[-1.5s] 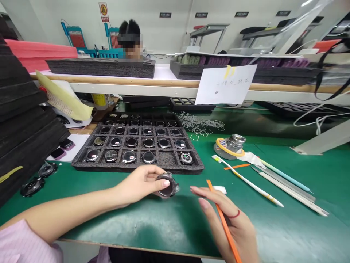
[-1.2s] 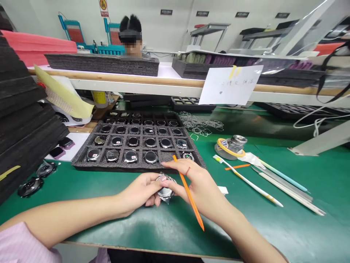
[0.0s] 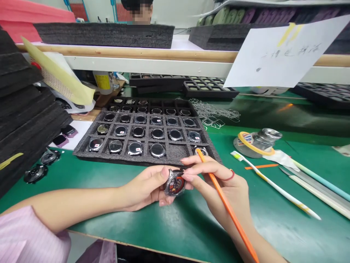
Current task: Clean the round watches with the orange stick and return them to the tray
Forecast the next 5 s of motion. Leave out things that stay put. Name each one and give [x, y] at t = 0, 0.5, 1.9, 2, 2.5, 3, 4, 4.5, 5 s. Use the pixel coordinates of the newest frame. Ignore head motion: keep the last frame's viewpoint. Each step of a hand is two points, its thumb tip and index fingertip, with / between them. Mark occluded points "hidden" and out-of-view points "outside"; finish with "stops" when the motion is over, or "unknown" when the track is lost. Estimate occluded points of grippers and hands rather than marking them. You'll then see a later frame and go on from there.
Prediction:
long orange stick: [227, 206] [219, 206] [257, 194] [256, 194] [249, 197] [248, 196] [217, 202] [188, 205] [197, 206]
clear protective film: [174, 183] [173, 185] [203, 160] [199, 159] [195, 169] [196, 168] [173, 192] hidden hidden
left hand: [172, 164]/[184, 184] [175, 168]/[184, 187] [167, 163]/[184, 180] [167, 161]/[186, 179] [165, 158]/[186, 177] [164, 157]/[187, 177] [167, 161]/[186, 180] [175, 164]/[175, 175] [178, 161]/[178, 178]
right hand: [180, 173]/[184, 177] [176, 175]/[186, 181] [210, 154]/[209, 157] [209, 154]/[208, 157] [204, 159]/[203, 160] [203, 157]/[204, 159] [180, 183]/[181, 187] [158, 197]/[162, 166] [161, 200]/[169, 163]

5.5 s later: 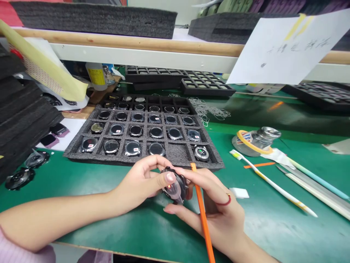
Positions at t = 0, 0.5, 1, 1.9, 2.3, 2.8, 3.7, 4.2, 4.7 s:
round black smartwatch: [176, 186] [177, 187] [180, 192] [191, 197] [192, 201] [184, 196] [180, 189] [182, 194] [179, 195]
long orange stick: [203, 214] [203, 217] [246, 213] [240, 226] [237, 226] [226, 229] [268, 231] [251, 224] [289, 206]
left hand: [184, 172]/[172, 172] [187, 192]/[177, 177] [190, 211]/[188, 191] [187, 210]/[180, 209] [174, 209]/[176, 212] [203, 240]/[187, 185] [188, 213]/[187, 174] [184, 205]/[190, 180] [185, 221]/[181, 183]
right hand: [163, 203]/[174, 169] [169, 203]/[180, 172] [203, 195]/[192, 194] [182, 238]/[206, 204] [176, 218]/[209, 212] [177, 204]/[200, 214] [218, 165]/[198, 169] [204, 185]/[174, 169] [250, 156]/[203, 159]

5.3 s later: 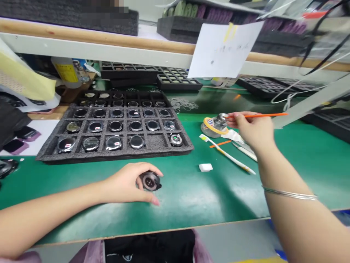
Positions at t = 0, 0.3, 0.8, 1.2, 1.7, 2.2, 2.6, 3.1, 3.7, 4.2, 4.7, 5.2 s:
round black smartwatch: [150, 180] [151, 180] [151, 180] [152, 180] [150, 179] [152, 180] [153, 182] [154, 185] [154, 183] [152, 184] [155, 189] [155, 188]
long orange stick: [257, 115] [217, 184] [206, 208] [201, 187] [193, 207] [190, 229] [212, 220] [200, 206] [192, 219] [189, 235] [207, 222] [199, 228]
left hand: [159, 200]/[160, 178] [158, 186]/[160, 179] [158, 185]/[159, 178] [159, 186]/[159, 179] [159, 184]/[158, 178] [159, 184]/[157, 178] [159, 185]/[163, 177] [161, 191]/[163, 183] [160, 189]/[160, 183] [158, 187]/[163, 175] [162, 194]/[159, 183] [160, 192]/[159, 185]
right hand: [231, 109]/[228, 116] [178, 167]/[178, 167] [168, 183]/[170, 190] [162, 174]/[164, 181] [166, 185]/[168, 193] [166, 195]/[166, 204] [179, 195]/[177, 192] [171, 188]/[167, 191] [172, 196]/[172, 200] [170, 207]/[168, 214] [172, 196]/[170, 199] [176, 200]/[176, 207]

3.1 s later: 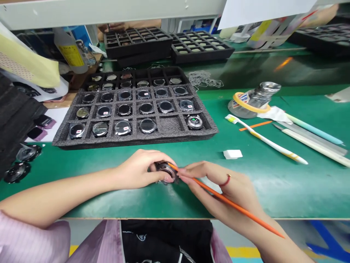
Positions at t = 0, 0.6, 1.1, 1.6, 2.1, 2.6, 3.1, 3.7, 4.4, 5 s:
round black smartwatch: [166, 172] [167, 169] [165, 171] [168, 176] [167, 174] [166, 172] [168, 176] [167, 173] [167, 170] [162, 164]
long orange stick: [226, 200] [213, 212] [208, 228] [236, 220] [222, 224] [208, 228] [233, 228] [217, 225] [214, 221] [256, 229]
left hand: [174, 178]/[177, 170] [173, 176]/[173, 169] [170, 174]/[177, 161] [176, 182]/[172, 169] [173, 179]/[173, 172] [173, 178]/[170, 170] [173, 181]/[178, 175] [173, 179]/[173, 172] [173, 172]/[170, 167] [170, 164]/[175, 156]
right hand: [186, 176]/[181, 180] [187, 184]/[187, 189] [185, 196]/[183, 204] [187, 185]/[186, 189] [192, 190]/[193, 197] [188, 198]/[187, 207] [198, 197]/[197, 201] [191, 193]/[190, 201] [189, 187]/[189, 194] [226, 182]/[213, 178]

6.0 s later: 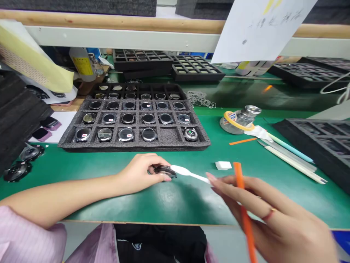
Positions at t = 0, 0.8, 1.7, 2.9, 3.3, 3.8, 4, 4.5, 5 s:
long orange stick: [245, 213] [217, 215] [234, 219] [238, 227] [219, 223] [242, 226] [286, 215] [208, 196] [201, 189]
white and yellow toothbrush: [215, 184] [201, 184] [216, 188] [216, 201] [201, 191] [217, 200] [258, 181] [250, 161] [250, 161]
left hand: [171, 179]/[173, 172] [169, 174]/[167, 163] [169, 172]/[162, 164] [165, 172]/[166, 165] [169, 174]/[168, 167] [169, 174]/[166, 165] [171, 174]/[169, 161] [173, 187]/[171, 163] [171, 189]/[174, 165]
right hand: [222, 191]/[204, 180] [209, 191]/[198, 181] [217, 195]/[206, 185] [217, 204]/[208, 199] [202, 194]/[197, 191] [221, 205]/[213, 200] [255, 183]/[256, 179] [177, 171]/[178, 173] [173, 169]/[177, 174]

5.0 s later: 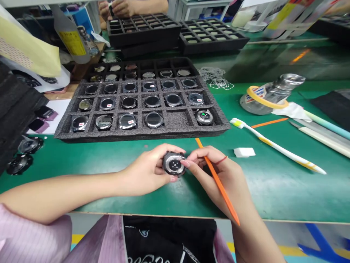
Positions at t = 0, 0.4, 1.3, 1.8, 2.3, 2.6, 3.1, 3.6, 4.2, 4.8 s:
round black smartwatch: [174, 164] [177, 154] [181, 108] [179, 115] [177, 115] stops
long orange stick: [218, 181] [255, 205] [244, 206] [243, 203] [244, 202] [240, 199] [238, 200] [236, 197] [233, 197] [223, 182]
round black smartwatch: [154, 120] [154, 120] [154, 120] [154, 120] [154, 120] [154, 120] [154, 120] [150, 118] [158, 132] [182, 174]
left hand: [180, 181]/[183, 154] [186, 162]/[181, 140] [188, 125]/[187, 102] [180, 116]/[181, 98] [185, 107]/[185, 107] [184, 104]/[189, 106] [172, 107]/[179, 102] [148, 123]/[160, 118] [160, 136]/[156, 129] [184, 146]/[181, 168]
right hand: [182, 159]/[187, 163] [216, 166]/[212, 172] [209, 169]/[204, 177] [207, 171]/[203, 179] [209, 171]/[204, 179] [206, 172]/[200, 178] [205, 173]/[200, 179] [203, 174]/[199, 179] [200, 174]/[197, 179] [187, 159]/[181, 146]

